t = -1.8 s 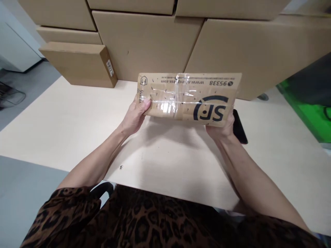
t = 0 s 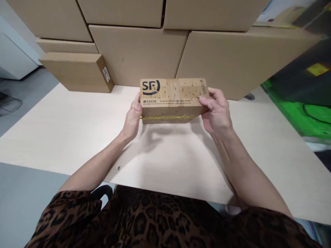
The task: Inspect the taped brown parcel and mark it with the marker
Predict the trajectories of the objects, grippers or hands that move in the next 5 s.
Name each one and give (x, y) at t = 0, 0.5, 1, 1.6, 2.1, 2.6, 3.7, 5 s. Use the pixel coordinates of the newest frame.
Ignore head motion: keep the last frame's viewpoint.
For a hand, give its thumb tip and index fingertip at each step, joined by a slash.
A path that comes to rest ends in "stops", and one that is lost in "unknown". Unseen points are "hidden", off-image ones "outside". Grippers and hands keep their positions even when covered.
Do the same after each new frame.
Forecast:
brown parcel with yellow tape: (173, 100) (173, 103) (171, 104) (171, 105) (170, 103) (171, 106) stops
black marker pen: (214, 134) (214, 134) (214, 134) (214, 134) (214, 134) (213, 127) (207, 135) (197, 137)
right hand: (197, 96)/(200, 91) (198, 96)/(203, 89) (200, 93)/(200, 91) (206, 88)/(200, 93) (211, 86)/(204, 90) (211, 121)/(214, 123) (211, 135)/(201, 137) (184, 127)/(178, 127)

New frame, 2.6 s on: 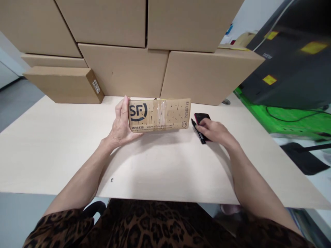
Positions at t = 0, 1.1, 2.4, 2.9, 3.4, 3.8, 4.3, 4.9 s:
black marker pen: (198, 132) (193, 140) (177, 141) (185, 151) (169, 155) stops
smartphone with red edges: (203, 122) (203, 122) (203, 122) (203, 122) (203, 122) (203, 126) (201, 127) (193, 130)
left hand: (147, 136)/(126, 96) (148, 137)/(126, 99) (147, 133)/(129, 100) (146, 131)/(131, 101) stops
right hand: (197, 126)/(200, 128) (198, 139)/(189, 141) (171, 134)/(165, 134) (187, 148)/(180, 146) (189, 143)/(181, 133) (197, 127)/(214, 120) (197, 124)/(206, 123) (198, 129)/(203, 121)

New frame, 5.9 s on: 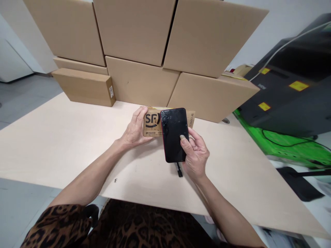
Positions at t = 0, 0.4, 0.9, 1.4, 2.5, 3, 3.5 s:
brown parcel with yellow tape: (160, 122) (160, 122) (161, 122) (168, 122) (169, 122) (169, 122) (169, 117)
smartphone with red edges: (175, 135) (174, 133) (177, 133) (213, 133) (207, 139) (207, 139) (212, 141)
left hand: (154, 137)/(147, 108) (154, 137)/(147, 108) (154, 137)/(147, 107) (153, 137)/(147, 108) (152, 138)/(146, 108) (153, 138)/(147, 108) (150, 135)/(137, 101)
right hand: (180, 137)/(184, 128) (179, 135)/(184, 127) (181, 134)/(186, 126) (216, 133)/(222, 133) (202, 142)/(213, 140) (202, 142)/(213, 140) (180, 139)/(189, 117)

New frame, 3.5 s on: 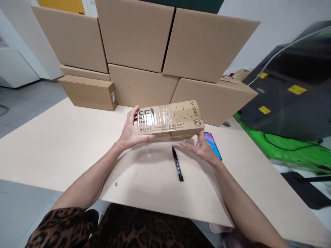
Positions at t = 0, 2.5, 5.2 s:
brown parcel with yellow tape: (170, 121) (163, 123) (176, 120)
left hand: (151, 139)/(138, 106) (146, 121)/(142, 112) (147, 123)/(150, 137)
right hand: (180, 143)/(190, 121) (192, 119)/(181, 120) (206, 117)/(197, 112)

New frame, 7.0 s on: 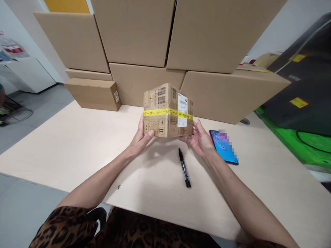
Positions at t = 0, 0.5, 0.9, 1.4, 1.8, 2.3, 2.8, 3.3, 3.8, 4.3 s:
brown parcel with yellow tape: (168, 112) (182, 116) (180, 118) (185, 124) (176, 122) (180, 120) (172, 128) (175, 123) (173, 121) (176, 119)
left hand: (151, 131)/(144, 108) (156, 136)/(160, 120) (154, 141)/(159, 117) (154, 129)/(154, 123) (155, 130)/(156, 118) (153, 129)/(149, 116) (144, 121)/(146, 118) (150, 127)/(148, 117) (133, 116)/(149, 116) (144, 120)/(147, 121)
right hand: (198, 118)/(189, 121) (190, 123)/(186, 127) (190, 125)/(185, 126) (216, 120)/(210, 124) (211, 117)/(201, 121) (207, 118)/(201, 123) (211, 118)/(197, 121) (211, 119)/(204, 117) (208, 121)/(203, 116) (207, 136)/(206, 116)

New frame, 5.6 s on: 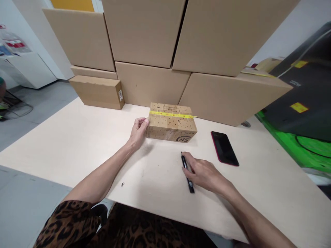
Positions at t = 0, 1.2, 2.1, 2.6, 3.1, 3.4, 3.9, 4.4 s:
brown parcel with yellow tape: (172, 122) (175, 117) (176, 124) (180, 125) (187, 128) (185, 123) (180, 127) (179, 130)
black marker pen: (187, 172) (217, 152) (217, 152) (217, 152) (217, 152) (217, 152) hidden hidden
left hand: (149, 118)/(145, 121) (151, 123)/(152, 112) (155, 127)/(166, 119) (161, 130)/(152, 113) unknown
right hand: (186, 167)/(182, 156) (200, 129)/(197, 125) (185, 135)/(181, 143) (200, 130)/(191, 129) (211, 121)/(208, 122) (212, 118)/(202, 121) (203, 131)/(201, 120) (194, 146)/(197, 118)

